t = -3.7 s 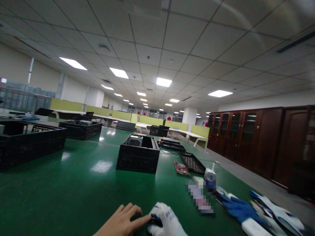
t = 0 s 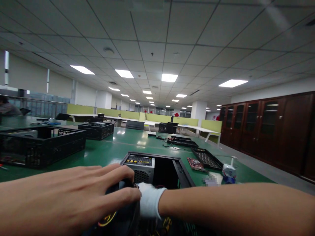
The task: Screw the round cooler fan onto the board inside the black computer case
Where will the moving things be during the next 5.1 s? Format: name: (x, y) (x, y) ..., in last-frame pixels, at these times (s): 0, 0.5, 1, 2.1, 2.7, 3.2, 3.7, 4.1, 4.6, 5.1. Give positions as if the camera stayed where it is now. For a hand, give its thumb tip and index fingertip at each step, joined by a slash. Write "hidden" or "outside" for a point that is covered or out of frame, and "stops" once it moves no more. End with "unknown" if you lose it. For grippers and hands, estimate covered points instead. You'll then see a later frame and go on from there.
black open computer case: (155, 187) (155, 187) (155, 187) (155, 187) (155, 187) (155, 187) (155, 186) (154, 156) (154, 154) (154, 154)
small dark screwdriver: hidden hidden hidden hidden hidden (191, 213) (194, 197) (192, 201) (172, 201) (159, 205)

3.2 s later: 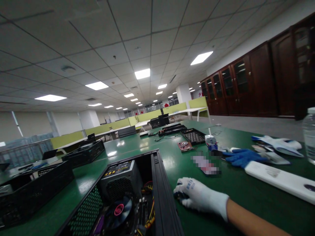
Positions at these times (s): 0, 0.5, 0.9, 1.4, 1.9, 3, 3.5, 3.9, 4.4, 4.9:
black open computer case: (128, 200) (131, 189) (138, 158) (140, 155) stops
small dark screwdriver: (178, 195) (180, 179) (178, 184) (159, 193) (150, 202) (160, 195) (161, 197) (162, 180) (160, 192) (161, 188)
right hand: (184, 203)/(176, 199) (182, 181)/(178, 180) (181, 184)/(177, 181) (161, 196)/(155, 192) (153, 204)/(149, 199) (163, 199)/(158, 194) (166, 202)/(159, 198) (165, 182)/(156, 177) (164, 198)/(157, 187) (162, 193)/(159, 188)

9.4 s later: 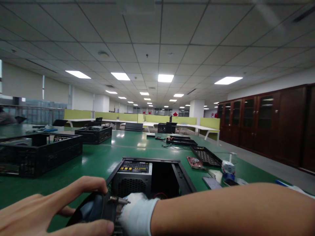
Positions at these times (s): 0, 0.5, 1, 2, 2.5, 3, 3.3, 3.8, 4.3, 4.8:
black open computer case: (145, 197) (145, 197) (145, 197) (145, 197) (145, 197) (151, 182) (157, 160) (155, 157) stops
small dark screwdriver: hidden hidden (186, 164) (189, 189) (191, 191) (193, 194) (191, 190) (185, 189) (179, 196) (181, 192)
right hand: outside/(121, 229) (128, 196)/(129, 189) (188, 162)/(185, 159) (191, 193)/(186, 187) (188, 205)/(180, 197) (197, 201)/(189, 195) (196, 195)/(189, 191) (186, 193)/(180, 183) (181, 199)/(177, 192) (183, 198)/(177, 180)

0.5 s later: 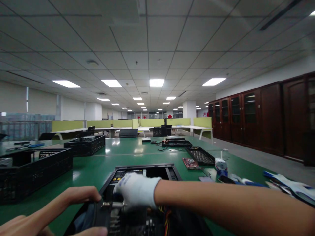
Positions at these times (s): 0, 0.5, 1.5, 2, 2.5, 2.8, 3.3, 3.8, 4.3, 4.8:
black open computer case: (140, 206) (140, 206) (140, 206) (140, 206) (145, 190) (151, 166) (149, 162) stops
small dark screwdriver: hidden (178, 166) (184, 191) (186, 193) (188, 196) (187, 192) (180, 192) (175, 200) (177, 195) (177, 203)
right hand: (120, 209)/(121, 201) (180, 165)/(177, 161) (186, 195)/(181, 189) (184, 208)/(176, 201) (192, 202)/(184, 198) (191, 196)/(185, 193) (182, 196)/(176, 186) (177, 202)/(173, 197) (179, 201)/(172, 184) (177, 209)/(173, 203)

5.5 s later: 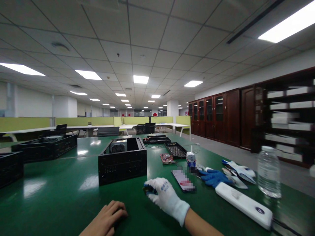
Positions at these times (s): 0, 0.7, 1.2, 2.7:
small dark screwdriver: (147, 190) (149, 187) (148, 200) (157, 184)
left hand: (112, 230)/(128, 219) (112, 229)/(128, 218) (111, 230)/(127, 219) (122, 157)/(117, 156)
right hand: (148, 195)/(145, 185) (150, 194)/(145, 182) (149, 208)/(144, 194) (159, 191)/(152, 182)

